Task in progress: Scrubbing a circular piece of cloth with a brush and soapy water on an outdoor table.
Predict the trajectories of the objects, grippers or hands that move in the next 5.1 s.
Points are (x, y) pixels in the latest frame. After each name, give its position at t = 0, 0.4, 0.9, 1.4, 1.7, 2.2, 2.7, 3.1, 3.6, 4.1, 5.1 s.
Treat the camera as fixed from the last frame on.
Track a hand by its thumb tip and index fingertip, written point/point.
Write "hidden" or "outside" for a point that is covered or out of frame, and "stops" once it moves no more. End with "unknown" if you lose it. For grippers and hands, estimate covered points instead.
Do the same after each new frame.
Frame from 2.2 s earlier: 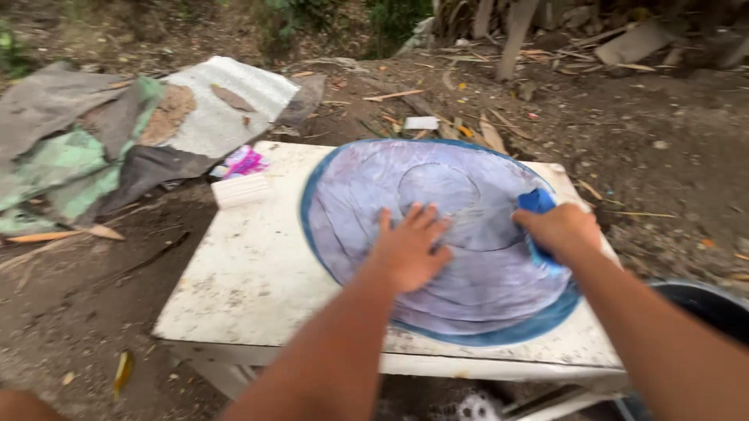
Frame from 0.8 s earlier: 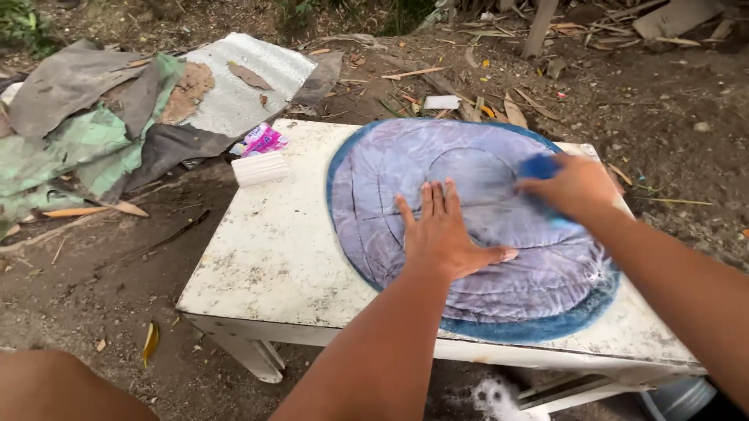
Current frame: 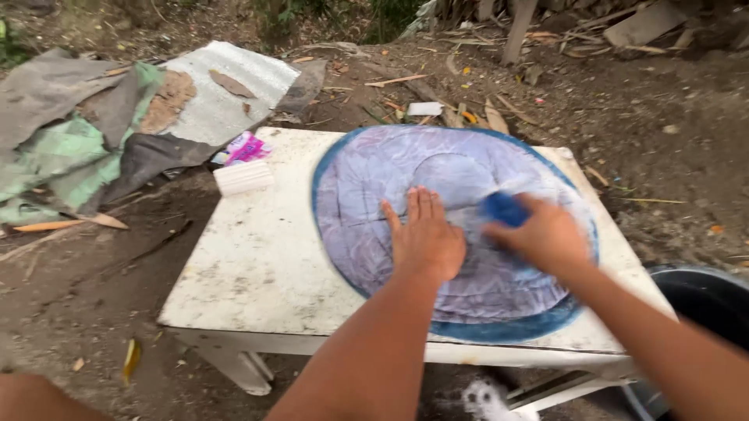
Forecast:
blue scrub brush: (508, 218) (578, 203) (560, 241) (532, 199) (557, 178) (559, 177) (545, 195) (585, 196) (559, 194) (513, 174) (574, 237)
left hand: (451, 226)/(429, 190) (447, 229)/(431, 193) (432, 219)/(428, 195) (466, 222)/(441, 189) (465, 220)/(441, 188) (465, 222)/(441, 188) (464, 220)/(438, 185) (461, 221)/(436, 187) (462, 219)/(436, 185) (462, 221)/(436, 185) (454, 227)/(454, 191)
right hand: (482, 231)/(515, 201) (546, 201)/(566, 207) (524, 253)/(598, 227) (510, 205)/(540, 197) (521, 182)/(558, 170) (537, 180)/(580, 172) (522, 202)/(569, 186) (562, 197)/(610, 194) (536, 201)/(583, 191) (487, 180)/(527, 164) (541, 232)/(593, 245)

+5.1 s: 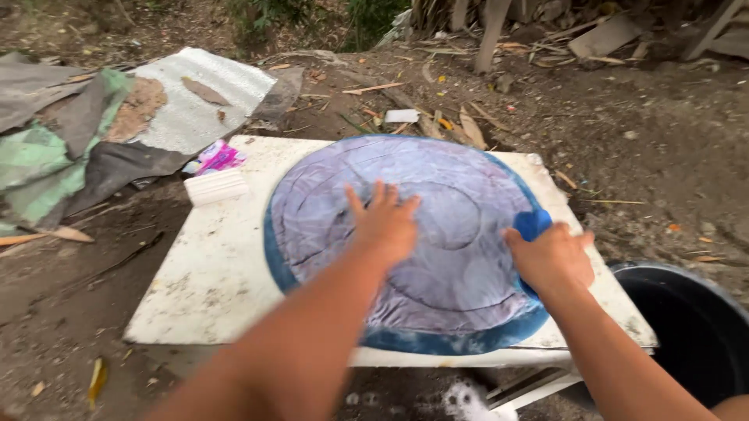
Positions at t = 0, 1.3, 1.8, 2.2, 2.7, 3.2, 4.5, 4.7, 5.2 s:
round purple cloth with blue border: (410, 240) (416, 239) (414, 242) (418, 240) (418, 242) (421, 250) (428, 246) stops
blue scrub brush: (532, 237) (538, 190) (490, 180) (526, 177) (538, 209) (483, 218) (453, 192) (510, 175) (546, 206)
left hand: (418, 233)/(417, 197) (435, 231)/(417, 197) (435, 232)/(417, 196) (434, 230)/(418, 195) (435, 237)/(427, 201) (452, 238)/(433, 204) (453, 233)/(433, 196) (452, 233)/(433, 197) (445, 234)/(438, 199)
right hand: (501, 234)/(551, 244) (512, 192)/(556, 189) (474, 183)/(514, 168) (501, 170)/(538, 160) (511, 205)/(538, 206) (461, 227)/(492, 204) (445, 190)/(479, 172) (487, 176)/(519, 164) (524, 183)/(538, 197)

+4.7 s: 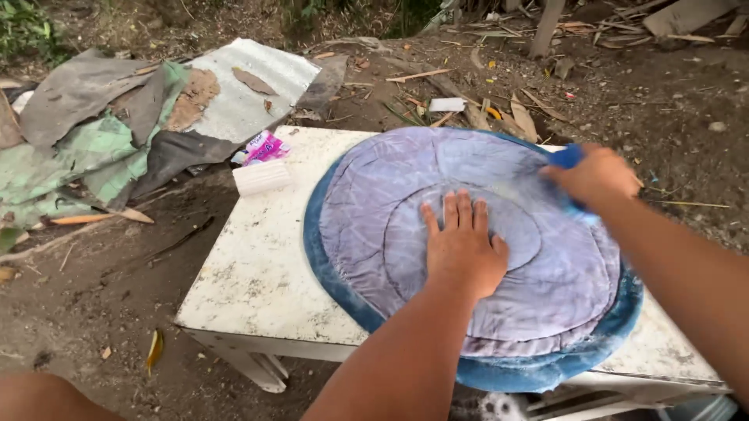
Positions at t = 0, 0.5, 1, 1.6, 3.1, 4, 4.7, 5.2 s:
round purple cloth with blue border: (472, 251) (471, 249) (469, 249) (467, 248) (451, 254) (473, 249) stops
blue scrub brush: (569, 173) (609, 210) (514, 219) (568, 193) (588, 252) (607, 192) (494, 189) (574, 174)
left hand: (498, 236)/(478, 195) (489, 237)/(484, 198) (482, 241)/(470, 199) (482, 238)/(468, 198) (445, 235)/(445, 194) (499, 237)/(467, 192) stops
right hand: (541, 173)/(581, 161) (585, 183)/(601, 199) (501, 230)/(554, 191) (542, 198)/(580, 170) (560, 231)/(593, 253) (561, 183)/(605, 180) (481, 189)/(514, 163) (549, 157)/(573, 156)

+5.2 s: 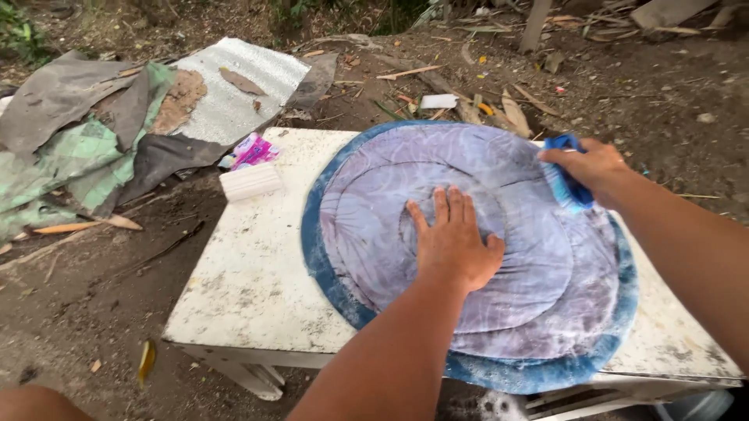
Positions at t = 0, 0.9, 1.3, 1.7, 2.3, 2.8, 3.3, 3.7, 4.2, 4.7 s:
blue scrub brush: (566, 172) (567, 208) (522, 203) (508, 195) (605, 216) (596, 197) (610, 235) (541, 217) (563, 186) (568, 181)
left hand: (491, 237)/(461, 192) (493, 247)/(478, 203) (516, 262)/(462, 197) (522, 265)/(463, 197) (494, 247)/(467, 203) (489, 245)/(464, 200) (472, 250)/(469, 209) (500, 247)/(481, 205) (513, 250)/(472, 199) (512, 248)/(471, 198)
right hand: (542, 155)/(564, 154) (540, 218)/(586, 189) (506, 209)/(533, 184) (483, 203)/(516, 169) (576, 220)/(632, 200) (566, 186)/(605, 164) (582, 212)/(614, 230) (510, 222)/(557, 202) (537, 190)/(573, 165) (539, 176)/(582, 154)

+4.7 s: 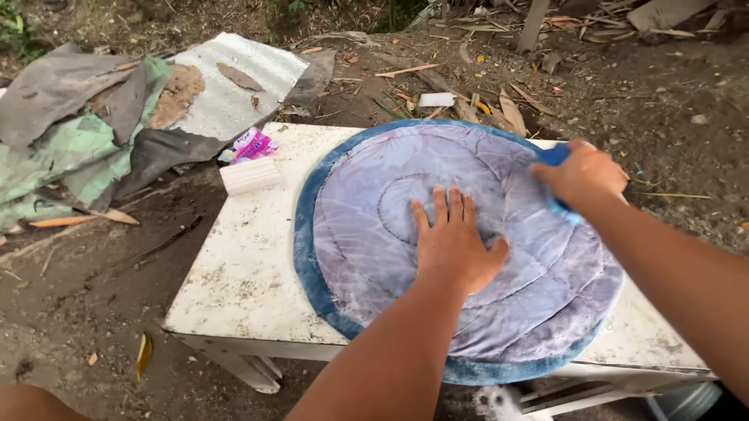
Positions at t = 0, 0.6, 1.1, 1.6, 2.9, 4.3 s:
round purple cloth with blue border: (456, 246) (448, 245) (437, 254) (441, 262) (444, 258) (454, 246)
blue scrub brush: (558, 174) (566, 181) (584, 234) (513, 225) (480, 198) (389, 189)
left hand: (503, 240)/(463, 191) (497, 239)/(459, 190) (474, 263)/(459, 209) (502, 272)/(447, 205) (499, 268)/(441, 200) (370, 217)/(335, 185)
right hand: (530, 170)/(571, 148) (535, 170)/(576, 157) (552, 217)/(595, 228) (500, 237)/(530, 198) (471, 206)/(501, 174) (376, 207)/(395, 167)

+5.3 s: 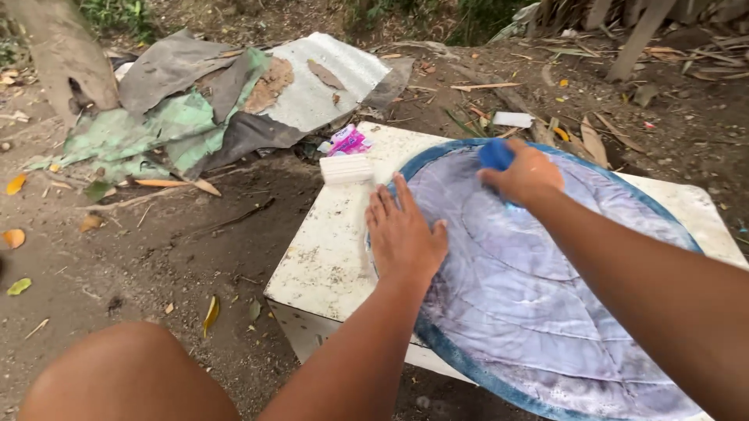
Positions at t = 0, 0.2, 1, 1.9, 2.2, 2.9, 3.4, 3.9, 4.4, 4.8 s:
round purple cloth with blue border: (548, 278) (547, 276) (543, 274) (533, 285) (532, 280) (545, 277) (532, 283) (533, 283) (546, 279) (540, 280)
blue scrub brush: (499, 164) (426, 174) (482, 152) (636, 250) (645, 236) (554, 187) (526, 235) (498, 262) (486, 260) (600, 271)
left hand: (442, 224)/(390, 175) (441, 224)/(390, 174) (442, 221)/(391, 179) (456, 233)/(444, 212) (539, 256)/(514, 217) (544, 251)/(494, 192) (468, 236)/(452, 212) (448, 251)/(434, 222) (426, 253)/(424, 223) (449, 250)/(427, 224)
right hand: (469, 184)/(490, 151) (429, 184)/(452, 151) (464, 167)/(493, 142) (615, 251)/(664, 237) (619, 239)/(664, 226) (537, 200)/(566, 176) (528, 254)/(561, 213) (498, 282)/(530, 239) (479, 292)/(495, 238) (581, 263)/(620, 240)

